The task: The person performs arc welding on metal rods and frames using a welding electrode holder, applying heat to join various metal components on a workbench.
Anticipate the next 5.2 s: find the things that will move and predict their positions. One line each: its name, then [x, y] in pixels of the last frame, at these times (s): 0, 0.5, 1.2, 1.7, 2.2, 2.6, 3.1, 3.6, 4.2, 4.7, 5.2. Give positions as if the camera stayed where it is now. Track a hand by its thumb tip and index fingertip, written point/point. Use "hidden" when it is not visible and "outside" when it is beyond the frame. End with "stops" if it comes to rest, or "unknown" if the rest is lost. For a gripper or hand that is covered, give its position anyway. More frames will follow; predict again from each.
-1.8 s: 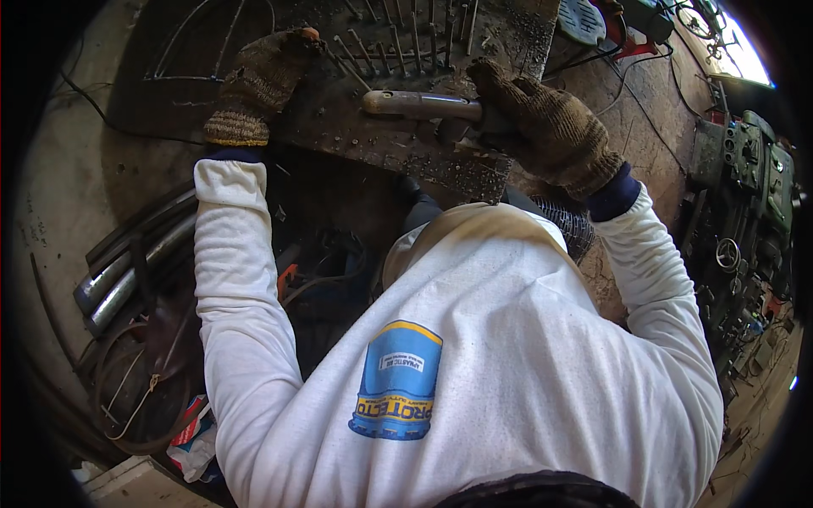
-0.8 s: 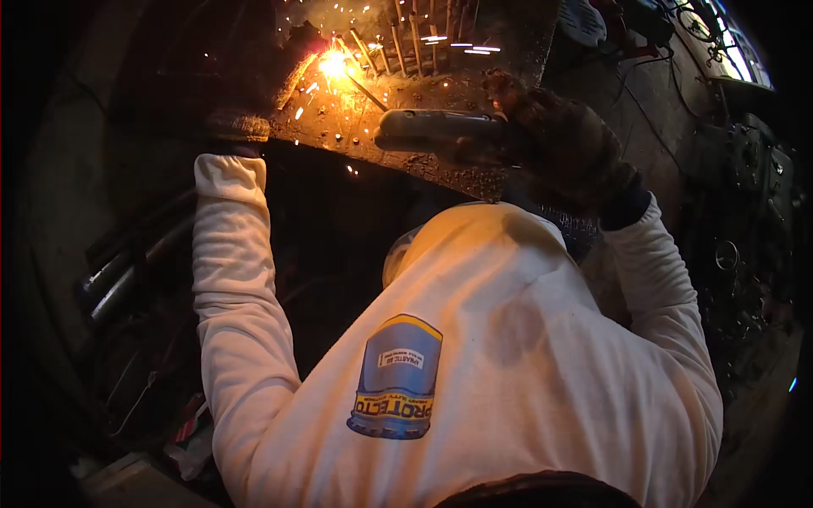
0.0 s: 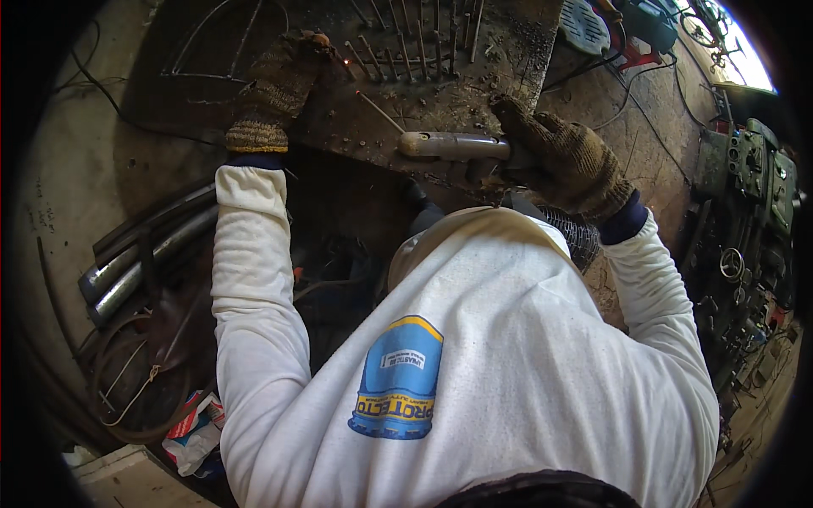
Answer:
welding electrode holder with electrode: [462, 146] [461, 144] [438, 112] [437, 109] [435, 109] [453, 139] [458, 140] [484, 150] [446, 113] [439, 109] [438, 106]
left hand: [315, 43]/[317, 28] [314, 43]/[314, 23] [312, 48]/[310, 23] [312, 51]/[309, 22] [317, 50]/[314, 21] [311, 50]/[306, 20] [309, 49]/[305, 29] [268, 99]/[258, 91] [303, 113]/[283, 107] [303, 118]/[286, 109] [303, 119]/[288, 114]
right hand: [510, 175]/[501, 100] [509, 170]/[501, 101] [491, 145]/[481, 77] [491, 137]/[481, 72] [491, 137]/[475, 74] [502, 167]/[495, 98] [503, 168]/[497, 98] [524, 185]/[520, 112] [490, 150]/[483, 82] [490, 145]/[475, 75] [490, 138]/[475, 70]

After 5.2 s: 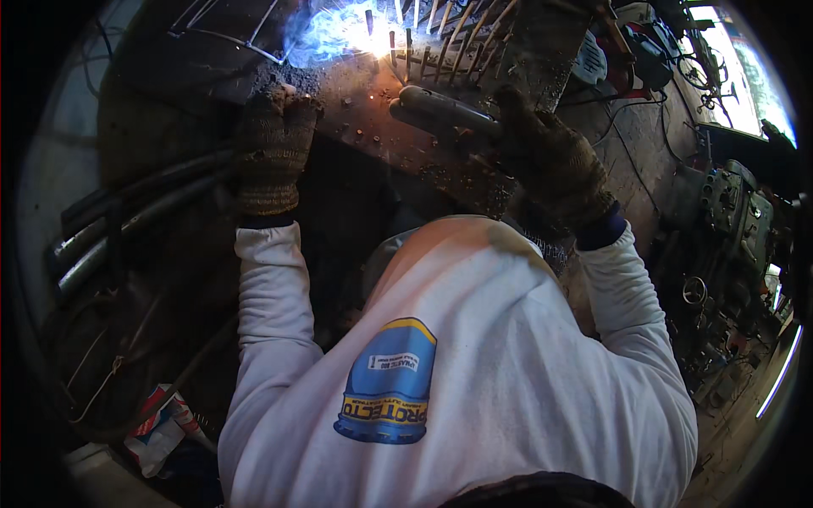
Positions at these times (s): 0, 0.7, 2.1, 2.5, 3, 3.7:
left hand: [310, 103]/[295, 95] [298, 108]/[291, 96] [294, 108]/[286, 97] [293, 109]/[285, 97] [295, 111]/[284, 95] [285, 111]/[280, 95]
right hand: [500, 155]/[503, 88] [502, 166]/[509, 102] [495, 167]/[502, 98] [499, 163]/[502, 97] [507, 154]/[482, 113] [491, 164]/[501, 97]

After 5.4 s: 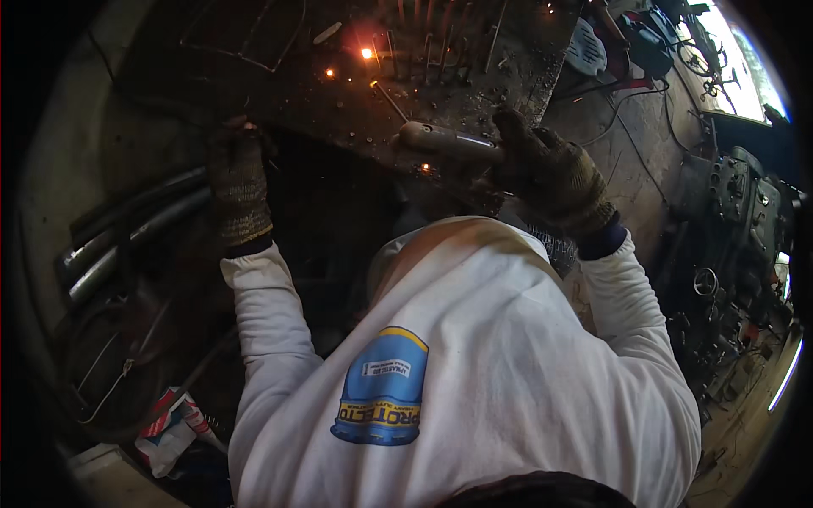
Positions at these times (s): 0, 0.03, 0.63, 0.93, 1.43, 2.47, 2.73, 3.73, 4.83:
welding electrode holder with electrode: [457, 144] [462, 142] [533, 143] [563, 118] [587, 112] [608, 96] [608, 100] [604, 114] [597, 77]
left hand: [254, 129]/[248, 119] [254, 129]/[247, 120] [262, 121]/[257, 115] [276, 122]/[270, 117] [277, 123]/[269, 121] [291, 118]/[281, 112] [285, 96]/[276, 93] [301, 7]/outside [493, 162]/[492, 145]
right hand: [493, 181]/[499, 111] [499, 182]/[503, 112] [543, 179]/[566, 115] [559, 161]/[584, 107] [577, 149]/[592, 111] [587, 147]/[599, 113] [585, 148]/[596, 116] [581, 159]/[595, 131] [588, 125]/[591, 92]

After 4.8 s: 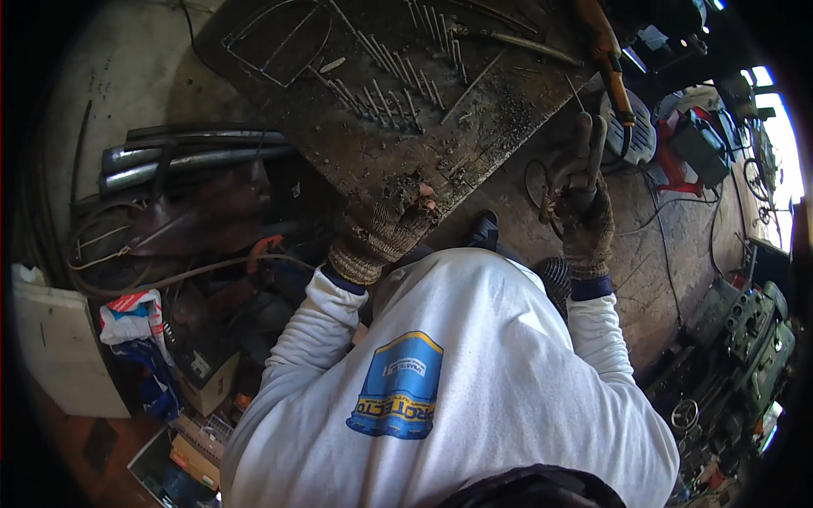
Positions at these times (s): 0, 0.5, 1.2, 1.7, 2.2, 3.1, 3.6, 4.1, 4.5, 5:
welding electrode holder with electrode: [589, 152] [584, 134] [516, 182] [478, 163] [470, 156] [463, 157] [469, 170] [469, 159] [466, 156] [459, 155]
left hand: [427, 209]/[426, 193] [430, 204]/[427, 182] [426, 214]/[425, 202] [425, 218]/[420, 205] [426, 220]/[421, 205] [422, 215]/[423, 198] [421, 225]/[419, 209] [425, 224]/[429, 214] [429, 226]/[429, 208] [427, 232]/[431, 220]
right hand: [560, 201]/[580, 168] [565, 191]/[582, 150] [520, 236]/[539, 167] [496, 212]/[510, 148] [493, 205]/[505, 147] [481, 202]/[467, 146] [490, 212]/[503, 140] [491, 208]/[506, 140] [494, 201]/[503, 138] [486, 198]/[472, 149]

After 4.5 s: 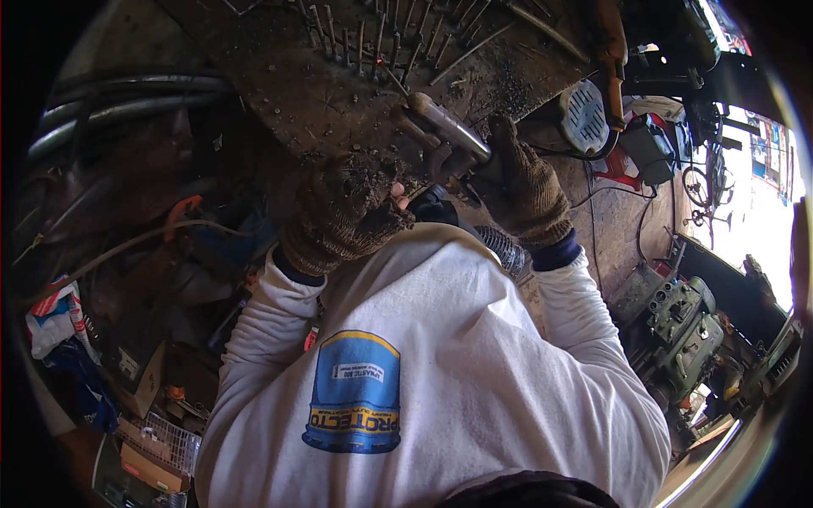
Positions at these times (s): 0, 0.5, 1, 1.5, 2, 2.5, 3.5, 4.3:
welding electrode holder with electrode: [450, 126] [449, 125] [447, 144] [446, 131] [445, 128] [443, 127] [459, 133] [454, 130]
right hand: [471, 179]/[498, 114] [468, 176]/[472, 123] [454, 179]/[471, 120] [465, 186]/[498, 119] [468, 182]/[494, 116] [463, 179]/[472, 139] [480, 183]/[508, 117] [469, 171]/[467, 132]

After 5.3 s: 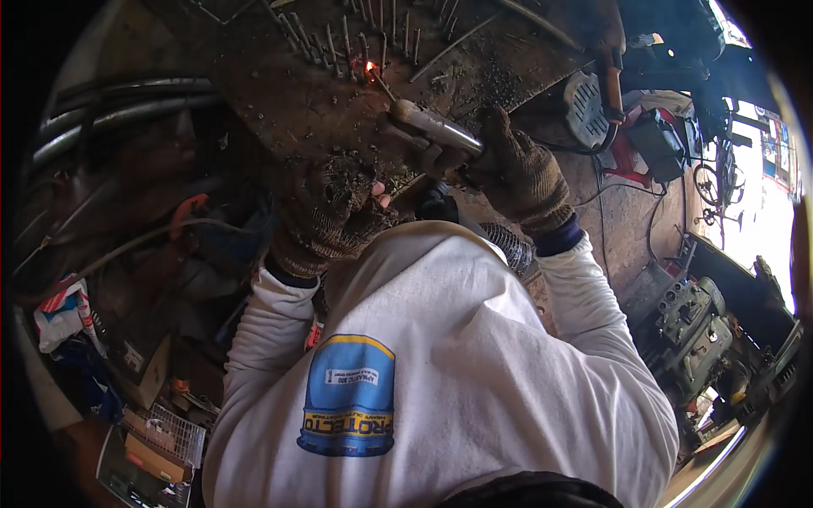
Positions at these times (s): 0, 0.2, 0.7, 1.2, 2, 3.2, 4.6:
welding electrode holder with electrode: [440, 127] [440, 126] [439, 126] [445, 135] [444, 125] [401, 150] [401, 113]
left hand: [376, 198]/[383, 182] [375, 199]/[382, 180] [376, 209]/[384, 188] [374, 194]/[377, 177] [377, 200]/[391, 183] [382, 226]/[378, 210] [384, 229]/[384, 215]
right hand: [473, 173]/[486, 108] [475, 173]/[487, 108] [480, 166]/[469, 139] [473, 175]/[492, 110] [468, 168]/[472, 105] [438, 206]/[435, 154] [452, 171]/[455, 104]

